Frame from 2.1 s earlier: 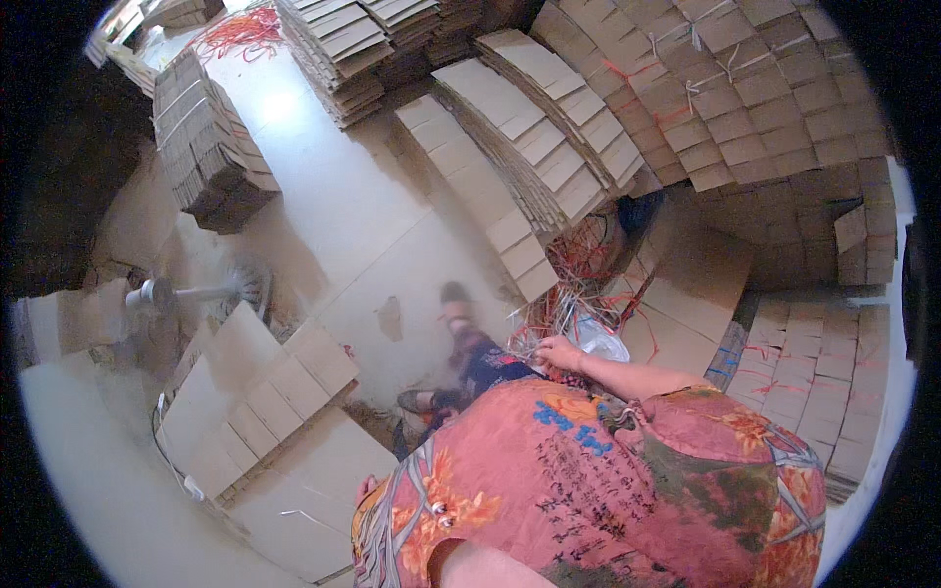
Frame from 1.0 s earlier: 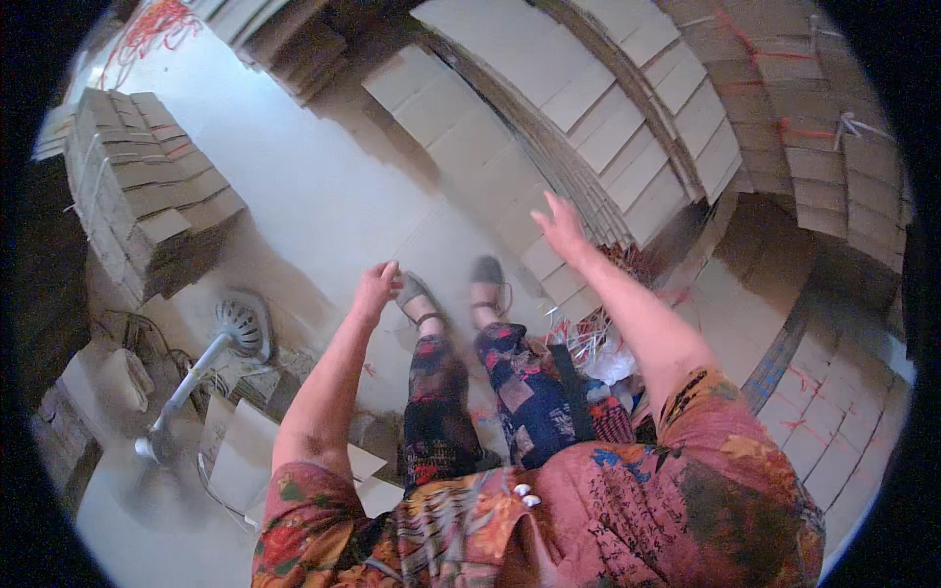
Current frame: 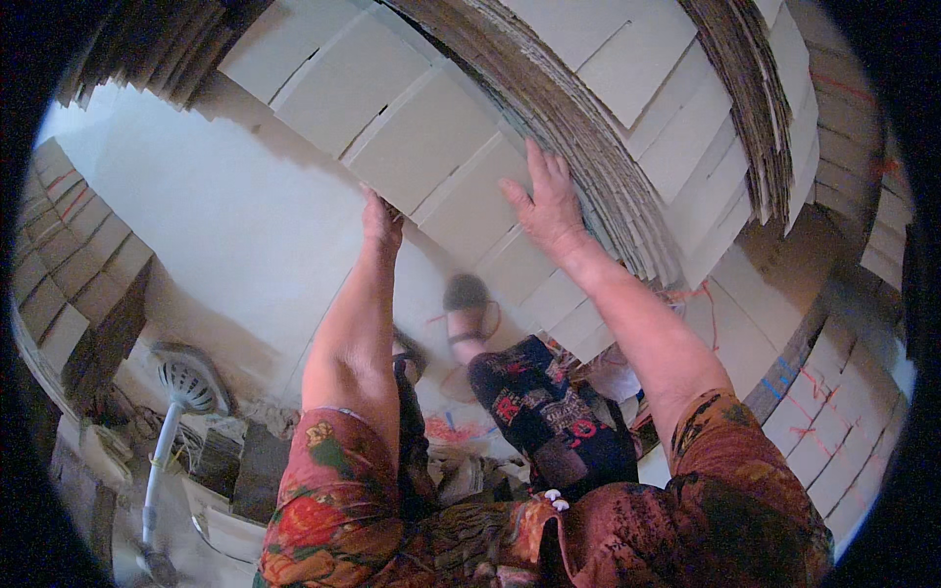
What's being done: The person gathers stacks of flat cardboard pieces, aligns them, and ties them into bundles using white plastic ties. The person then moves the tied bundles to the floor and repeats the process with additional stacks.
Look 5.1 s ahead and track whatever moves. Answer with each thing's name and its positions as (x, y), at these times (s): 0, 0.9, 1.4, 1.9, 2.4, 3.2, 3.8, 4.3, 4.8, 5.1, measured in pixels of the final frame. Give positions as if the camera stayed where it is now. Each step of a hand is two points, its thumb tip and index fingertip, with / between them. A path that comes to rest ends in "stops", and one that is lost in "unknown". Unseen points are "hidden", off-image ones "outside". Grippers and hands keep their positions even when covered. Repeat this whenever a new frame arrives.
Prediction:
stack of flat cardboard pieces: (438, 154) (439, 160) (448, 160) (436, 169) (343, 187) hidden outside (423, 573) (388, 572) (390, 567)
left hand: (364, 184)/(392, 183) (364, 181)/(391, 189) (371, 194)/(392, 187) (370, 194)/(391, 185) (337, 260)/(358, 237) outside outside (456, 579)/(443, 566) (417, 582)/(406, 563) (416, 579)/(405, 559)
right hand: (505, 184)/(533, 139) (514, 167)/(536, 133) (516, 154)/(533, 131) (533, 145)/(530, 135) (663, 254)/(620, 158) unknown

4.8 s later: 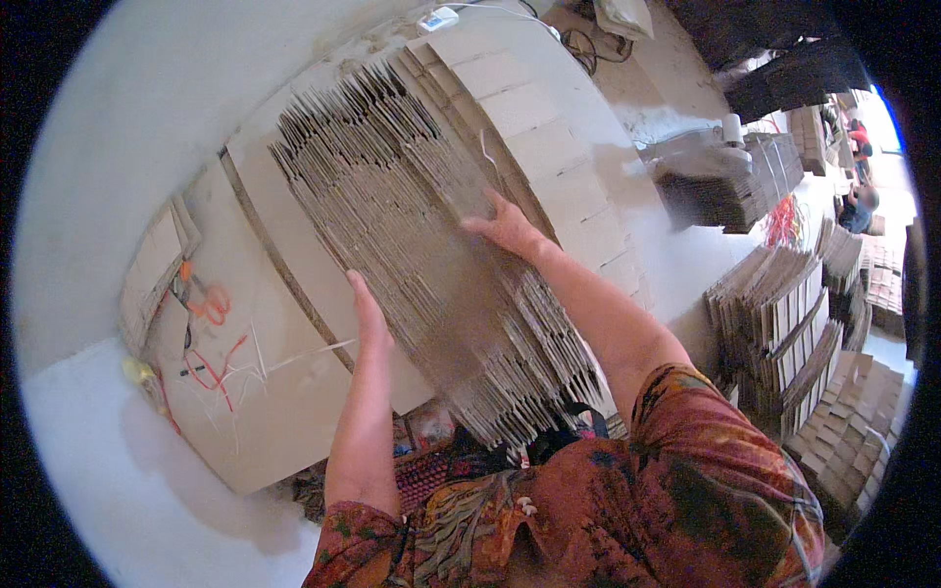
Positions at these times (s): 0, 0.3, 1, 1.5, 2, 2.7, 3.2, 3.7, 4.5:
stack of flat cardboard pieces: (434, 257) (428, 259) (329, 214) (289, 133) (469, 151) (323, 268) (373, 258) (398, 259) (419, 275)
left hand: (351, 276)/(376, 265) (350, 273)/(376, 265) (270, 347)/(306, 298) (264, 392)/(265, 354) (328, 395)/(267, 321) (237, 318)/(267, 292) (303, 272)/(329, 277) (347, 274)/(334, 272) (344, 261)/(336, 261)
right hand: (462, 226)/(484, 193) (464, 225)/(480, 196) (512, 220)/(500, 155) (531, 231)/(496, 196) (583, 206)/(543, 188) (433, 150)/(431, 146) (401, 233)/(436, 210) (441, 238)/(475, 209) (438, 231)/(467, 198)

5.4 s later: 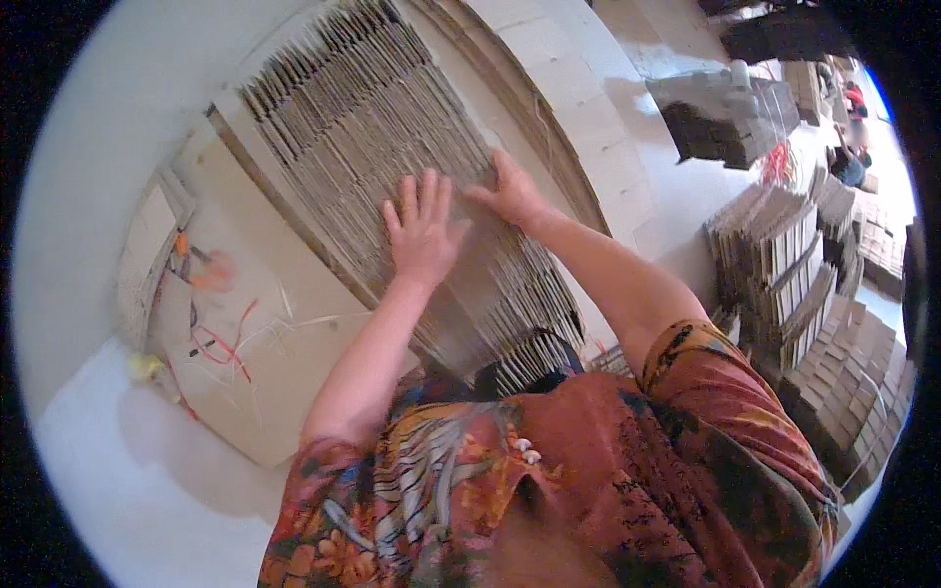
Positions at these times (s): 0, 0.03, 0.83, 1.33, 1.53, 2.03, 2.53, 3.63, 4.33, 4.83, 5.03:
stack of flat cardboard pieces: (412, 198) (417, 198) (416, 212) (398, 197) (400, 191) (395, 189) (395, 194) (395, 190) (396, 191) (398, 185) (395, 184)
left hand: (467, 223)/(445, 181) (469, 221)/(448, 179) (407, 194)/(383, 200) (334, 160)/(318, 161) (288, 138)/(255, 122) (286, 138)/(264, 126) (291, 136)/(277, 116) (318, 113)/(300, 92) (335, 92)/(314, 72) (345, 84)/(323, 59) (352, 80)/(323, 54)

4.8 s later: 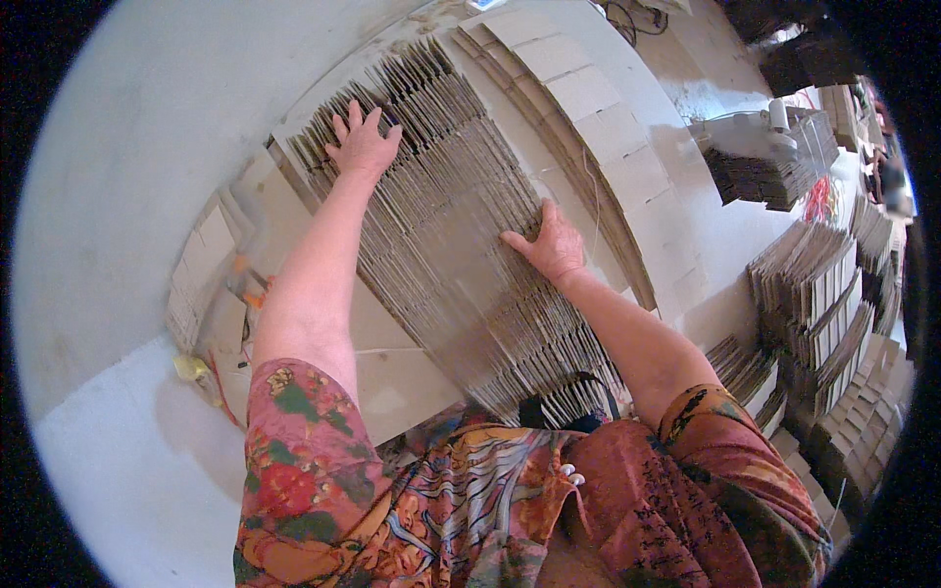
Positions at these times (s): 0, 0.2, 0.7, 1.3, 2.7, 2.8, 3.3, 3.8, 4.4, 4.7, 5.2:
stack of flat cardboard pieces: (448, 235) (446, 234) (448, 233) (451, 231) (466, 243) (466, 243) (472, 249) (450, 252) (466, 247) (457, 245) (461, 251)
single flat cardboard piece: hidden hidden hidden hidden (550, 224) (557, 214) (637, 142) (619, 154) stops
left hand: (398, 134)/(376, 108) (404, 131)/(376, 104) (419, 122)/(391, 94) (426, 107)/(401, 82) (455, 116)/(424, 83) (457, 115)/(426, 82) (459, 114)/(428, 80) (337, 262)/(335, 249) (393, 274)/(397, 268) (383, 264)/(371, 256) (509, 203)/(509, 182)
right hand: (509, 237)/(550, 204) (508, 237)/(549, 204) (509, 238)/(550, 201) (509, 238)/(551, 201) (544, 217)/(558, 202) (553, 225)/(560, 208) (639, 186)/(651, 161) (525, 210)/(537, 199) (537, 210)/(533, 213) (514, 206)/(517, 203) (548, 203)/(550, 214)

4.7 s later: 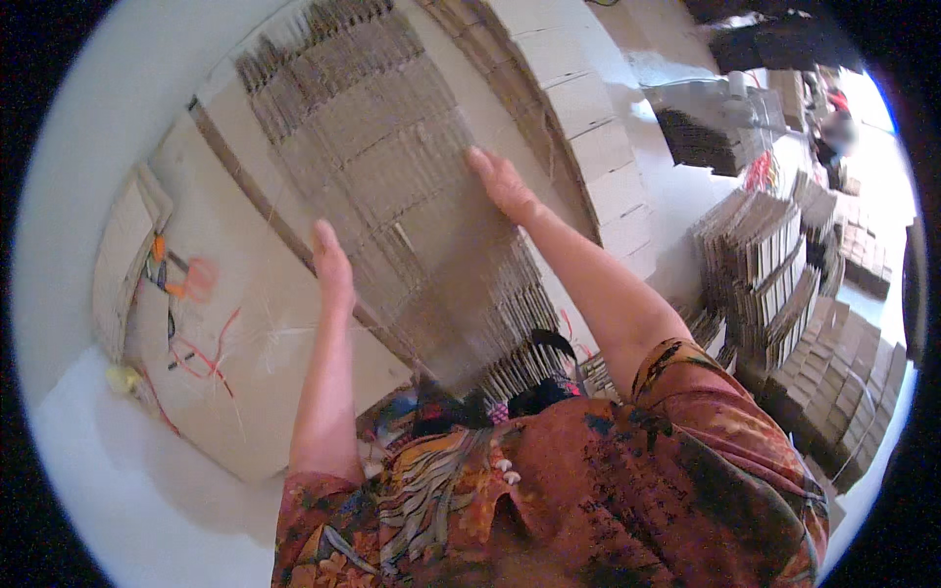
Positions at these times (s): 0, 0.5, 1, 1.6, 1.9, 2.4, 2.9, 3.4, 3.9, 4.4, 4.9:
stack of flat cardboard pieces: (404, 198) (402, 207) (408, 190) (397, 197) (401, 193) (403, 191) (395, 190) (385, 197) (398, 201) stops
white plastic tie: hidden (496, 169) (487, 129) (473, 88) (492, 95) (457, 119) (473, 69) (379, 98) (393, 178) (406, 173) (390, 182)
left hand: (319, 225)/(303, 220) (465, 150)/(466, 128) (456, 156)/(456, 136) (461, 150)/(462, 131) (462, 152)/(463, 130) (460, 153)/(461, 133) (462, 155)/(462, 129) (463, 153)/(455, 135) (347, 270)/(337, 259) (299, 234)/(294, 233) (315, 260)/(321, 261)
right hand: (470, 155)/(470, 154) (501, 155)/(501, 168) (478, 151)/(482, 149) (457, 87)/(458, 91) (497, 81)/(501, 93) (463, 115)/(465, 122) (479, 93)/(473, 101) (401, 118)/(401, 123) (333, 242)/(319, 242) (336, 251)/(326, 251) (327, 241)/(317, 244)

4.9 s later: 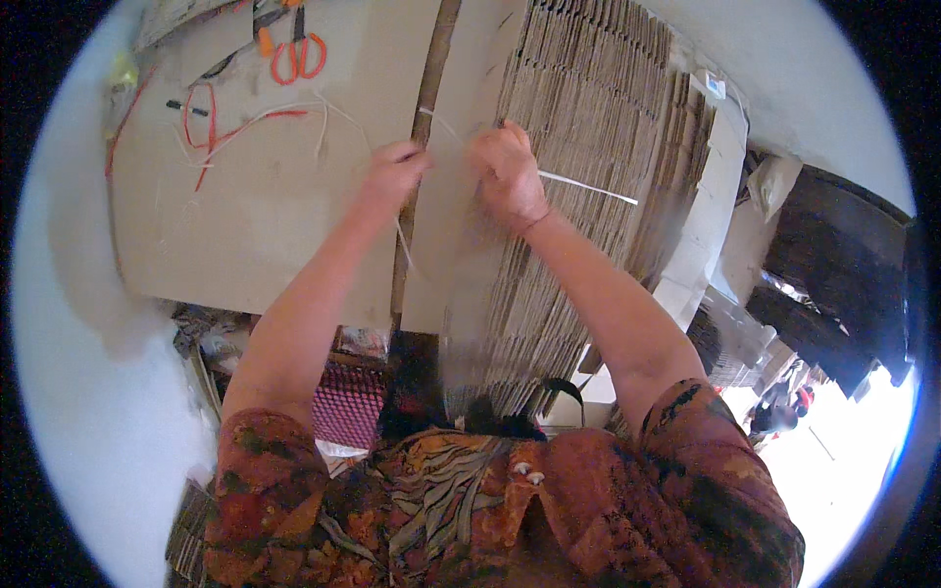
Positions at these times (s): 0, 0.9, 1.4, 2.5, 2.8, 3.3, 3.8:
white plastic tie: (566, 181) (578, 171) (563, 166) (594, 177) (543, 154) (566, 163) (525, 147)
left hand: (427, 160)/(426, 166) (413, 70)/(438, 74) (451, 147)/(458, 145) (480, 132)/(481, 133) (495, 141)/(488, 134) stops
right hand: (478, 163)/(472, 157) (453, 148)/(459, 143) (461, 150)/(463, 149) (517, 135)/(521, 133) (569, 160)/(572, 145) (628, 197)/(632, 190) (566, 149)/(564, 111)

